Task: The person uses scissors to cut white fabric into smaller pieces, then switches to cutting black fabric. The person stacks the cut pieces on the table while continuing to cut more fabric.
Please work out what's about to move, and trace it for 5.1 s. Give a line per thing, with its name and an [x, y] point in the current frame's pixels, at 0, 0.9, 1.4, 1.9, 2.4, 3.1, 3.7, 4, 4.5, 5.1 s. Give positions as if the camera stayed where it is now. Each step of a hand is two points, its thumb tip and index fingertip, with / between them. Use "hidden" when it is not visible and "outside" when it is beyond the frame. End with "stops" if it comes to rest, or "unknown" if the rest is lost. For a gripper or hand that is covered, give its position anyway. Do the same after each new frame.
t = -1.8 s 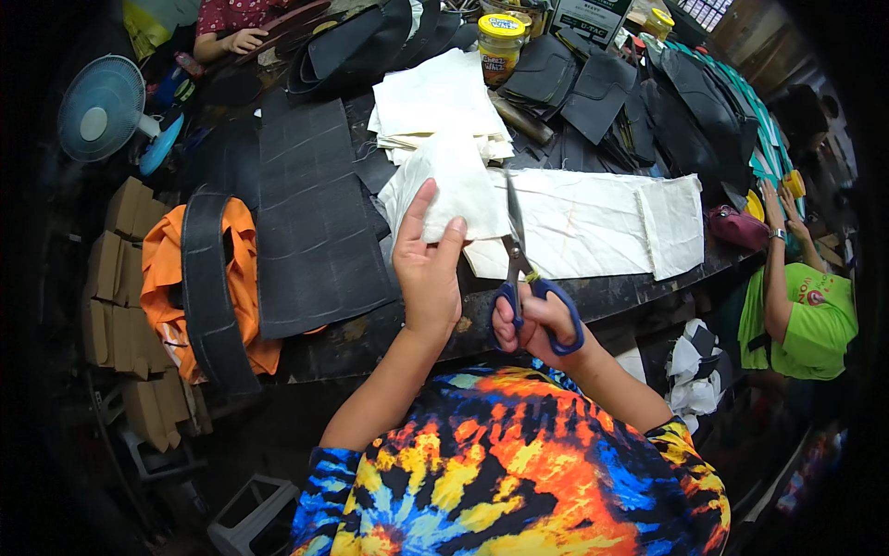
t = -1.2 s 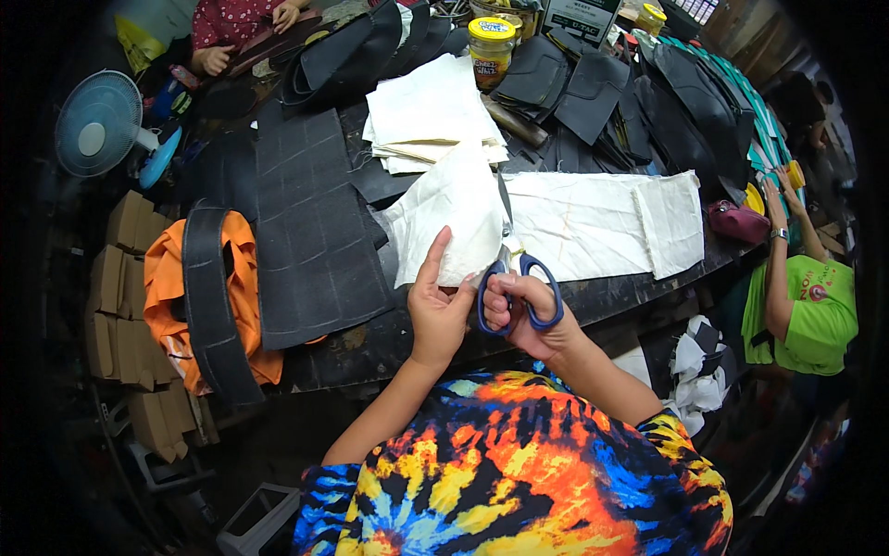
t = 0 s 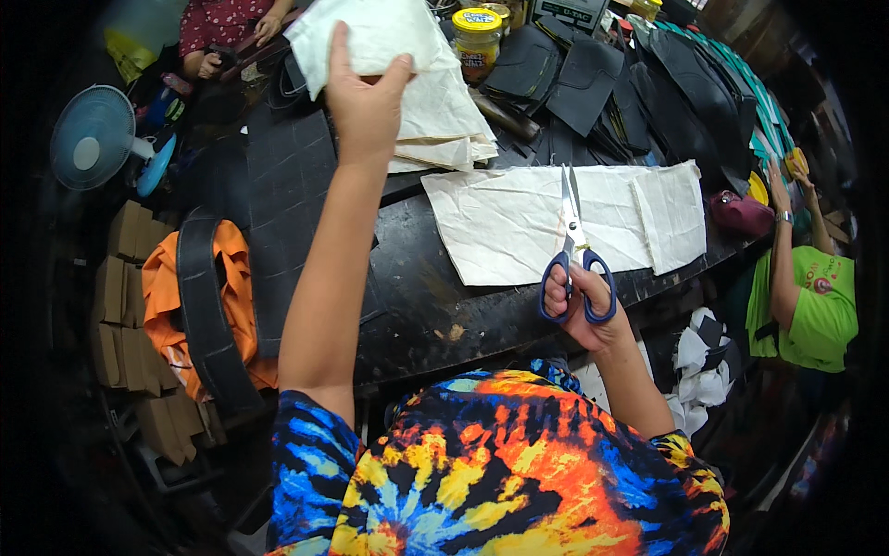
blue-handled scissors: [574, 239] [576, 322] [568, 324] [567, 325] [568, 307] [561, 293] [546, 266] [555, 234] [541, 293] [532, 255]
white fabric strip: [563, 222] [585, 218] [580, 232] [578, 244] [566, 253] [571, 256] [579, 237] [596, 214] stops
white fabric piece: [364, 39] [430, 87] stops
white fabric piece: hidden hidden hidden hidden hidden hidden [494, 291] [511, 297] [406, 187] [409, 183]
left hand: [411, 58]/[353, 27] [519, 284]/[536, 275] [521, 295]/[540, 284] [520, 314]/[544, 302] [522, 347]/[543, 335] [515, 253]/[522, 237] [467, 284]/[479, 268] [470, 297]/[474, 275] [383, 200]/[379, 176] [379, 219]/[367, 194]
right hand: [573, 263]/[562, 278] [576, 339]/[551, 364] [567, 335]/[541, 357] [555, 344]/[544, 368] [560, 322]/[549, 346] [554, 315]/[546, 332] [530, 303]/[519, 299] [552, 276]/[532, 268] [572, 353]/[530, 338] [539, 309]/[521, 316]

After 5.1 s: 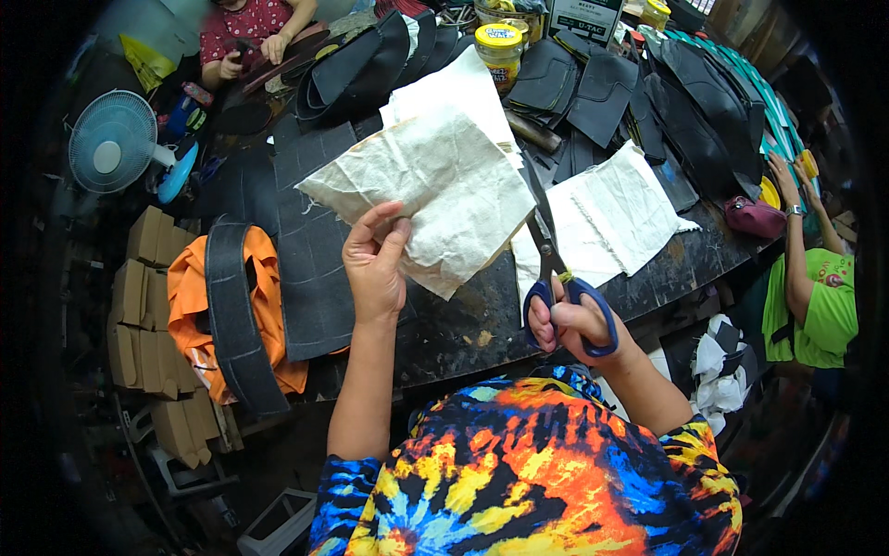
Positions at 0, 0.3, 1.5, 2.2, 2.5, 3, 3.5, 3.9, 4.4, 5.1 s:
blue-handled scissors: [551, 260] [560, 260] [574, 203] [585, 176] [575, 313] [534, 291] [554, 331] [619, 258] [621, 217] [604, 219]
white fabric strip: [608, 220] [608, 220] [608, 220] [608, 220] [608, 220] [608, 220] [608, 220] [608, 220] [608, 220] [586, 238]
white fabric piece: [433, 192] [445, 197] [474, 189] [515, 224] [483, 220] [491, 216] [423, 92] [442, 117] stops
left hand: [404, 227]/[393, 202] [413, 226]/[405, 204] [451, 215]/[436, 180] [486, 235]/[498, 200] [464, 219]/[479, 190] [485, 222]/[507, 191] [426, 110]/[391, 89] [496, 284]/[480, 228] [462, 279]/[450, 262] [503, 261]/[486, 237]
right hand: [559, 311]/[541, 319] [573, 318]/[552, 319] [556, 231]/[532, 221] [563, 226]/[567, 209] [589, 356]/[618, 318] [547, 325]/[573, 293] [568, 365]/[594, 331] [621, 293]/[646, 276] [627, 251]/[644, 232] [615, 253]/[627, 233]

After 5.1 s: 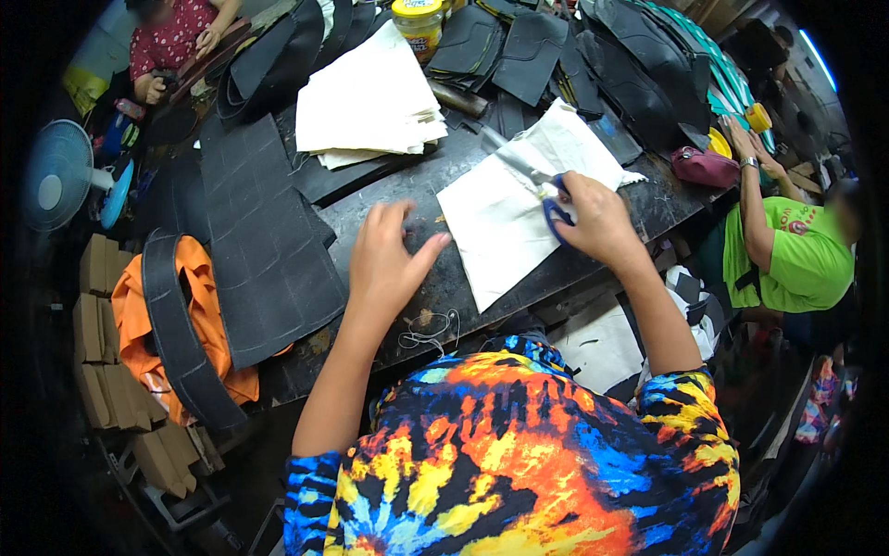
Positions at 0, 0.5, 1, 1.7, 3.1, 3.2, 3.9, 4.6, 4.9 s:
blue-handled scissors: [542, 181] [632, 119] [598, 244] [522, 285] [491, 229] [490, 225] [488, 209] [577, 173] [528, 280]
white fabric strip: [521, 202] [474, 183] [457, 205] [460, 208] [564, 179] stops
white fabric piece: hidden hidden hidden hidden [405, 234] [404, 234] [422, 237] [384, 173] [394, 163]
left hand: [437, 236]/[417, 213] [357, 204]/[351, 189] [320, 269]/[284, 234] [466, 248]/[446, 219] [483, 271]/[469, 233] [485, 273]/[470, 233] [387, 290]/[367, 251] [428, 190]/[412, 147] [441, 174]/[422, 137]
right hand: [557, 215]/[568, 193] [622, 160]/[631, 146] [580, 260]/[594, 251] [521, 321]/[527, 325] [484, 262]/[496, 271] [482, 257]/[494, 267] [482, 251]/[489, 250] [572, 209]/[561, 212] [554, 330]/[523, 325]

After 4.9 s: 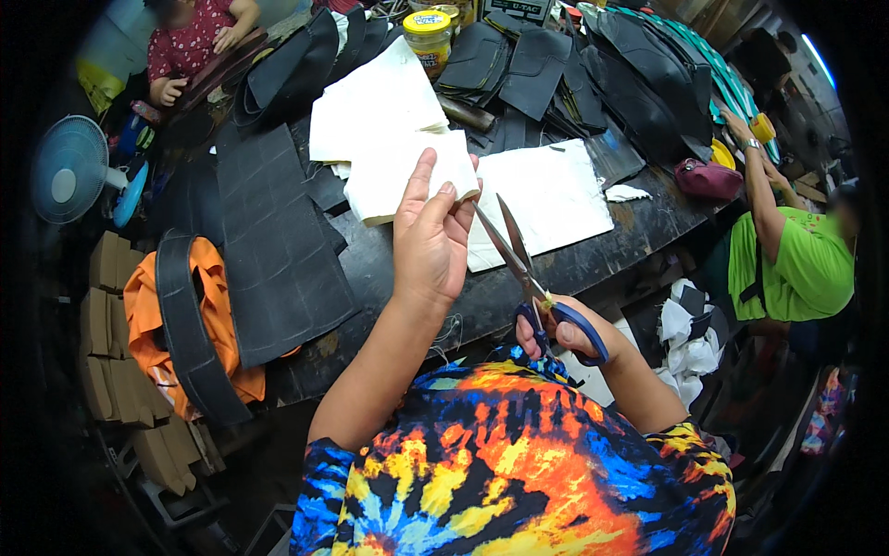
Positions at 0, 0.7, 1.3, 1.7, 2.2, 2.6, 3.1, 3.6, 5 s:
blue-handled scissors: [532, 288] [526, 272] [531, 271] [546, 276] [539, 266] [525, 251] [512, 247] [515, 224] [602, 325]
white fabric strip: [545, 197] [545, 197] [545, 197] [545, 197] [545, 197] [545, 197] [545, 197] [545, 197] [520, 198]
white fabric piece: [406, 174] [449, 180] [445, 193] [452, 195] [461, 206] [455, 217] [452, 229] [448, 235] [378, 109]
left hand: [449, 184]/[433, 150] [479, 220]/[453, 184] [474, 234]/[444, 198] [478, 240]/[445, 201] [497, 263]/[472, 223] [468, 267]/[460, 235] [456, 293]/[440, 245] [446, 311]/[429, 257] [493, 274]/[506, 258]
right hand: [557, 335]/[527, 332] [516, 317]/[518, 333] [564, 288]/[516, 322] [583, 290]/[527, 327] [549, 276]/[519, 306] [532, 272]/[514, 296] [502, 269]/[497, 283] [507, 246]/[502, 261] [595, 344]/[597, 354]

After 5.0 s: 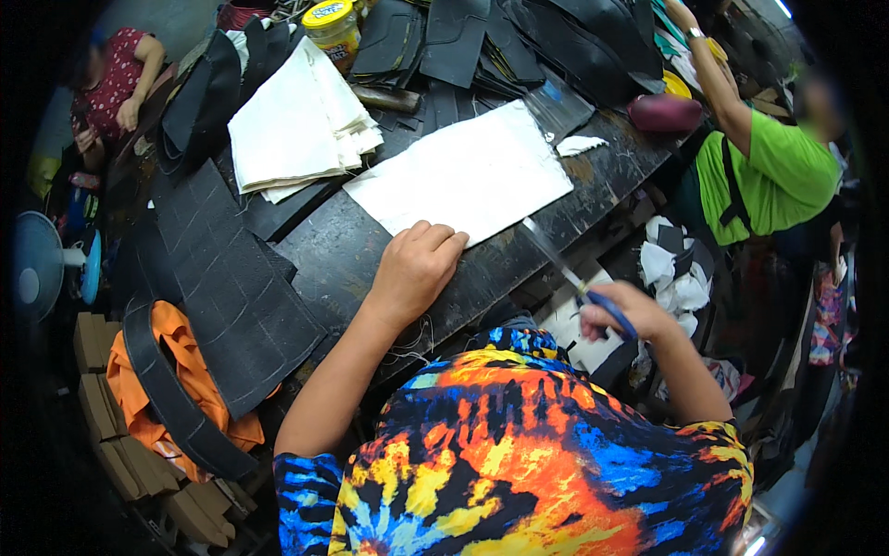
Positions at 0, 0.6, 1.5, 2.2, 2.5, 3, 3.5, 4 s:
blue-handled scissors: [581, 286] [544, 282] [530, 288] [515, 271] [516, 266] [509, 247] [548, 225] [531, 276]
white fabric strip: [465, 174] [473, 206] [453, 248] [472, 235] [490, 214] [510, 205] stops
white fabric piece: hidden hidden hidden hidden hidden [448, 285] [423, 237] [394, 214]
left hand: [455, 260]/[464, 239] [471, 289]/[485, 272] [427, 228]/[432, 216] [435, 241]/[447, 217] [443, 244]/[458, 217] [452, 246]/[466, 218] [385, 243]/[384, 214] [384, 238]/[354, 205]
right hand: [577, 308]/[582, 317] [533, 302]/[536, 324] [528, 328]/[535, 321] [509, 307]/[515, 307] [510, 297]/[511, 298] [500, 282]/[498, 279] [551, 235]/[541, 263] [560, 277]/[535, 326]

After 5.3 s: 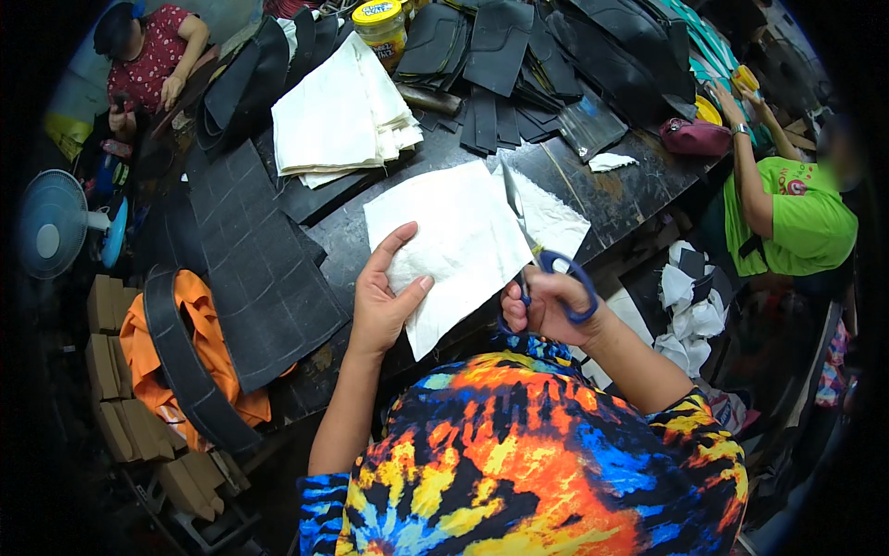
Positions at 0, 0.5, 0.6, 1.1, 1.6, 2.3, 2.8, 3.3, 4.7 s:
blue-handled scissors: [535, 250] [533, 221] [567, 208] [592, 170] [586, 169] [578, 176] [578, 176] hidden [608, 173]
white fabric strip: [550, 215] [550, 215] [550, 215] [550, 215] [550, 215] [487, 257] [582, 176] [588, 196] [588, 196]
white fabric piece: [447, 247] [436, 254] [391, 202] [327, 104] [322, 106] [334, 110] stops
long black fabric strip: [178, 364] [178, 364] [178, 364] [178, 364] [178, 364] [178, 364] [178, 364] [370, 263] [443, 208]
left hand: [428, 281]/[411, 229] [405, 275]/[398, 221] [353, 230]/[331, 175] [344, 67]/[321, 96] [357, 47]/[349, 64] [496, 340]/[509, 314] [204, 383]/[166, 381] [338, 314]/[345, 288] [283, 297]/[272, 277]
right hand: [530, 281]/[522, 301] [532, 262]/[532, 263] [551, 237]/[567, 235] [605, 203]/[620, 192] [606, 194]/[614, 176] [515, 267]/[487, 262] [587, 189]/[578, 150] [461, 207]/[370, 241] [624, 194]/[625, 170]

